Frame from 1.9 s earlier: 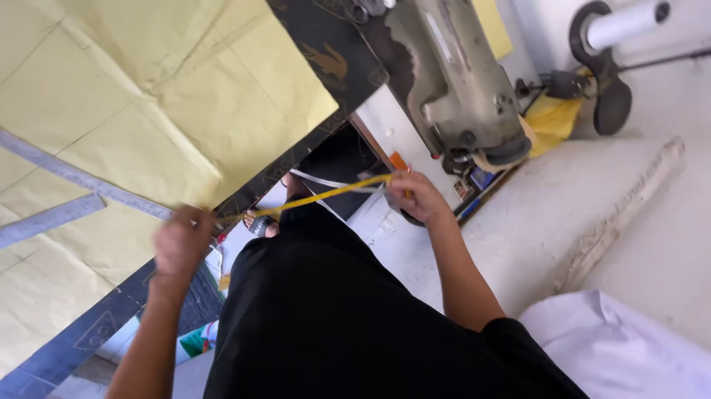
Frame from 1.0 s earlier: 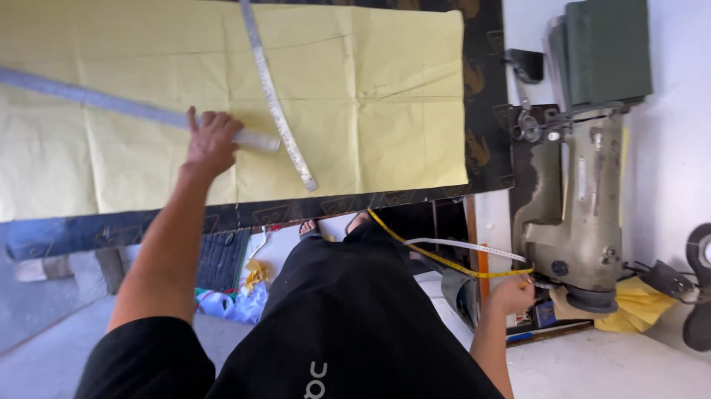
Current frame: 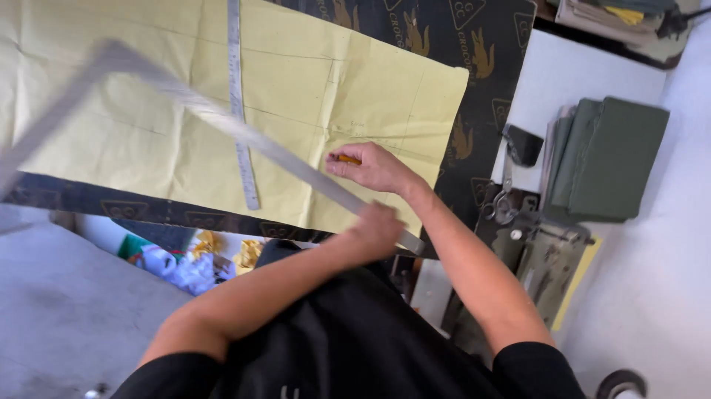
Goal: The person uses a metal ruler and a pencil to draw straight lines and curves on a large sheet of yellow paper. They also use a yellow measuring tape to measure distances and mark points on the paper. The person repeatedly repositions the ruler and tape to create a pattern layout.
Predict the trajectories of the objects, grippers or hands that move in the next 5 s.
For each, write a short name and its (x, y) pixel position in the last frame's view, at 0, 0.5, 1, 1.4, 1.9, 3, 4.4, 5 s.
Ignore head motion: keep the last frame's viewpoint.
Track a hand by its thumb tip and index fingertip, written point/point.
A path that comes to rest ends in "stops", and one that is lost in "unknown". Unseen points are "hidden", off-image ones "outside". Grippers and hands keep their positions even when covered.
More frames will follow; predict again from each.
L-shaped metal square ruler: (239, 131) (363, 100) (371, 101) (366, 98) (374, 101) (376, 102) (372, 124) (370, 123)
orange pencil: (348, 160) (435, 135) (439, 104) (368, 66) (346, 66) hidden (461, 130) (435, 103)
left hand: (395, 232)/(400, 229) (385, 148)/(384, 149) (367, 101)/(327, 80) (370, 105)/(328, 85) (376, 104)/(324, 86) (376, 105)/(327, 83) (372, 123)/(335, 99) (372, 124)/(333, 98)
right hand: (326, 167)/(325, 164) (424, 140)/(420, 133) (433, 96)/(433, 110) (367, 66)/(357, 67) (344, 66)/(345, 77) (417, 103)/(437, 106) (455, 101)/(441, 121) (450, 78)/(427, 103)

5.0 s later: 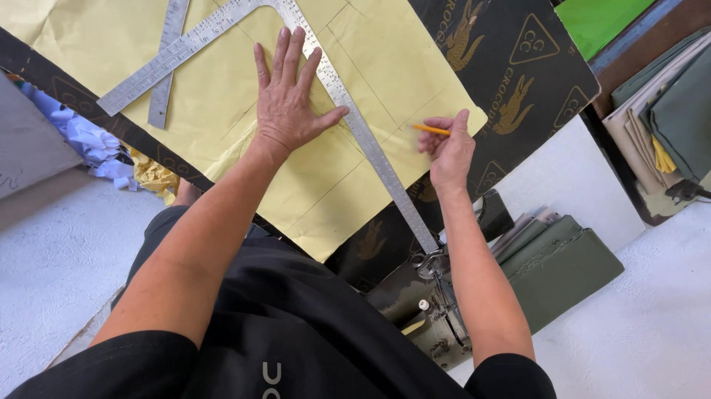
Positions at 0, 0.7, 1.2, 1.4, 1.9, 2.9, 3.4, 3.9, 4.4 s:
L-shaped metal square ruler: (347, 109) (344, 105) (340, 107) (335, 102) (343, 106) (278, 81) (261, 62) (266, 55) (268, 53)
orange pencil: (433, 130) (379, 80) (364, 68) (337, 50) hidden hidden hidden (333, 59) (341, 14)
left hand: (351, 108)/(323, 45) (350, 107)/(320, 44) (347, 110)/(317, 46) (345, 109)/(314, 45) (348, 106)/(318, 45) outside (278, 47)/outside stops
right hand: (466, 114)/(425, 123) (375, 79)/(369, 72) (361, 64)/(354, 60) (327, 50)/(322, 41) (417, 202)/(414, 209) (221, 225)/(243, 228) (195, 196)/(195, 185) (330, 49)/(323, 52) (328, 3)/(321, 2)

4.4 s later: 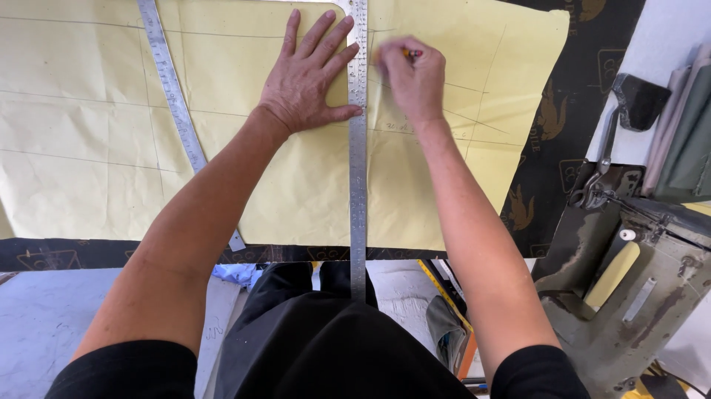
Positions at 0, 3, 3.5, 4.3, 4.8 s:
L-shaped metal square ruler: (358, 127) hidden hidden (317, 127) (241, 185)
orange pencil: (398, 53) (409, 31) (429, 42) hidden hidden
curved metal ruler: (176, 100) (176, 100) (176, 100) (176, 100) (230, 252)
right hand: (382, 54)/(375, 58) (396, 32)/(387, 45) (428, 54)/(423, 68) (454, 209)/(467, 184) (451, 320)/(457, 313)

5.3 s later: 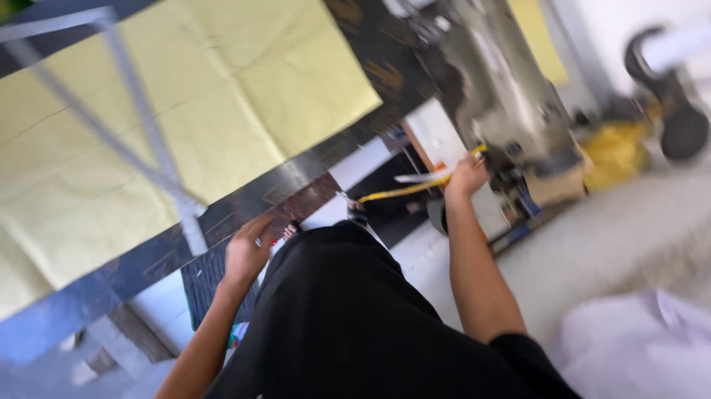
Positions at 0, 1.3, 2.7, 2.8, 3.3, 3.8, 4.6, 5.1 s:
yellow measuring tape: (422, 186) (305, 176) (308, 180) (306, 182) (299, 188) (287, 192) (320, 180) (318, 177)
orange pencil: hidden (341, 150) (309, 151) (309, 153) (309, 160) (325, 157) (308, 156) (306, 152)
left hand: (269, 231)/(274, 219) (247, 185)/(244, 183) (251, 174)/(262, 174) (247, 178)/(258, 177) (230, 189)/(238, 186) (200, 193)/(206, 189) (264, 176)/(272, 175) (264, 173)/(269, 170)
right hand: (463, 156)/(459, 158) (321, 165)/(319, 172) (289, 165)/(286, 172) (289, 167)/(285, 174) (293, 173)/(286, 181) (310, 170)/(303, 178) (291, 169)/(293, 180) (289, 166)/(290, 176)

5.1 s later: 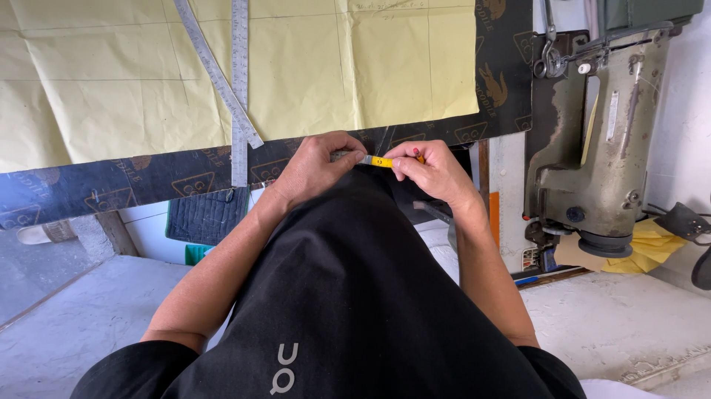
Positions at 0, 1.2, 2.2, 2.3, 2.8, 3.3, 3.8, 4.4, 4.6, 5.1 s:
orange pencil: (419, 156) (405, 151) (407, 152) (407, 152) (408, 151) (406, 154) stops
right hand: (394, 162)/(390, 173) (383, 158)/(374, 167) (384, 158)/(373, 166) (385, 158)/(373, 165) (385, 157)/(374, 163) (383, 158)/(372, 164) (382, 159)/(372, 166) stops

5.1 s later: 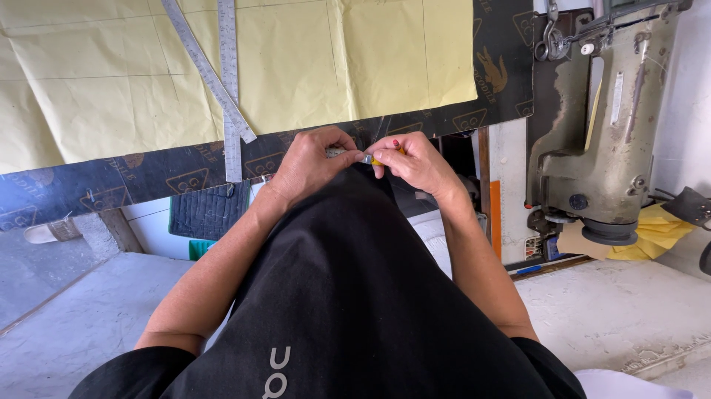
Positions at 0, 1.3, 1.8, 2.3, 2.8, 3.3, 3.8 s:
yellow measuring tape: (371, 160) (360, 170) (404, 153) (479, 151) (475, 118) (477, 101) (439, 55)
orange pencil: (399, 147) (423, 172) (464, 163) (504, 155) (511, 138) (521, 120) (468, 98)
left hand: (359, 155)/(355, 150) (332, 169)/(323, 182) (357, 141)/(359, 148) (457, 144)/(454, 157) (482, 131)/(463, 113) (457, 98)/(457, 94) outside
right hand: (374, 153)/(364, 161) (398, 168)/(394, 171) (438, 157)/(434, 162) (479, 157)/(469, 143) (482, 136)/(482, 133) (496, 110)/(489, 120) (448, 88)/(441, 98)

